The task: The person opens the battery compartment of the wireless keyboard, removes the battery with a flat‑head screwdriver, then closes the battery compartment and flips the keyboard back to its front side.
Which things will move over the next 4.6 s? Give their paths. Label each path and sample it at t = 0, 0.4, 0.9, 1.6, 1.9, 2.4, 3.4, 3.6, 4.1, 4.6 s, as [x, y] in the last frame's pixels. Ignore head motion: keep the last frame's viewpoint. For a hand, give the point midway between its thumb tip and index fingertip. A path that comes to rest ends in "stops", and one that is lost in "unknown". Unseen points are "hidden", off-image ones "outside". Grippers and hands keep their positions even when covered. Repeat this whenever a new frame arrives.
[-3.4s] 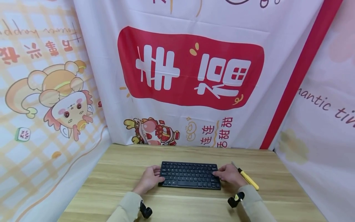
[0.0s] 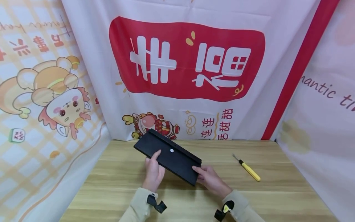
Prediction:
black wireless keyboard: [168, 157] [178, 155] [191, 167] [189, 173] stops
small black battery cover: [194, 158] [205, 152] [212, 153] [208, 160] [206, 161] stops
left hand: [154, 148] [153, 145] [160, 164] [161, 171] [160, 172] [159, 173] [161, 162] stops
right hand: [189, 168] [202, 161] [214, 161] [211, 168] [212, 171] [213, 171] [205, 162] stops

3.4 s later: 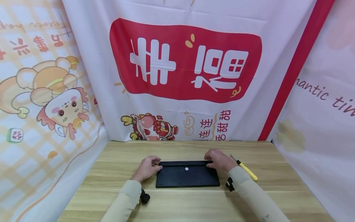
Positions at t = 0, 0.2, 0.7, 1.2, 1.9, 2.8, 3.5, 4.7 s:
small black battery cover: [204, 163] [204, 163] [203, 162] [203, 162] [203, 162] [205, 161] [206, 155] [207, 156]
right hand: [203, 163] [203, 163] [203, 164] [202, 163] [203, 163] [205, 161] [205, 156] [227, 156]

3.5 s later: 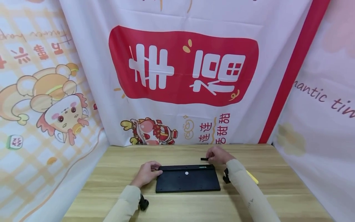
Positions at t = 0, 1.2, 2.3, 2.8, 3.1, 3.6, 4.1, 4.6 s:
yellow-handled screwdriver: [248, 174] [248, 174] [244, 171] [247, 166] [244, 163] [228, 160] [221, 160] [214, 158]
right hand: [205, 160] [227, 160] [241, 173] [244, 169] [240, 166] [225, 163] [217, 162] [211, 161]

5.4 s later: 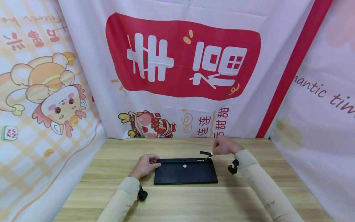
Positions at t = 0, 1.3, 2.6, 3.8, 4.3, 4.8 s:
yellow-handled screwdriver: [214, 152] [231, 154] [242, 165] hidden [244, 168] [244, 168]
right hand: [213, 153] [227, 155] [238, 166] [218, 158] [202, 159] [200, 160]

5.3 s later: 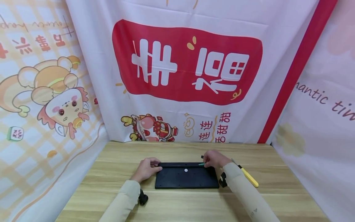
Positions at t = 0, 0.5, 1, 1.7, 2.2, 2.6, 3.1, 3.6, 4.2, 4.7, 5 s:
small black battery cover: [203, 157] [203, 157] [203, 157] [203, 157] [203, 157] [203, 157] [206, 157] [206, 158] [206, 159] [204, 164] [204, 164]
small green battery: [202, 164] [202, 159] [194, 157] stops
right hand: [202, 165] [202, 159] [194, 157] [191, 159] [197, 154] [204, 153] [204, 157] [205, 158] [204, 159] [203, 163] [203, 163]

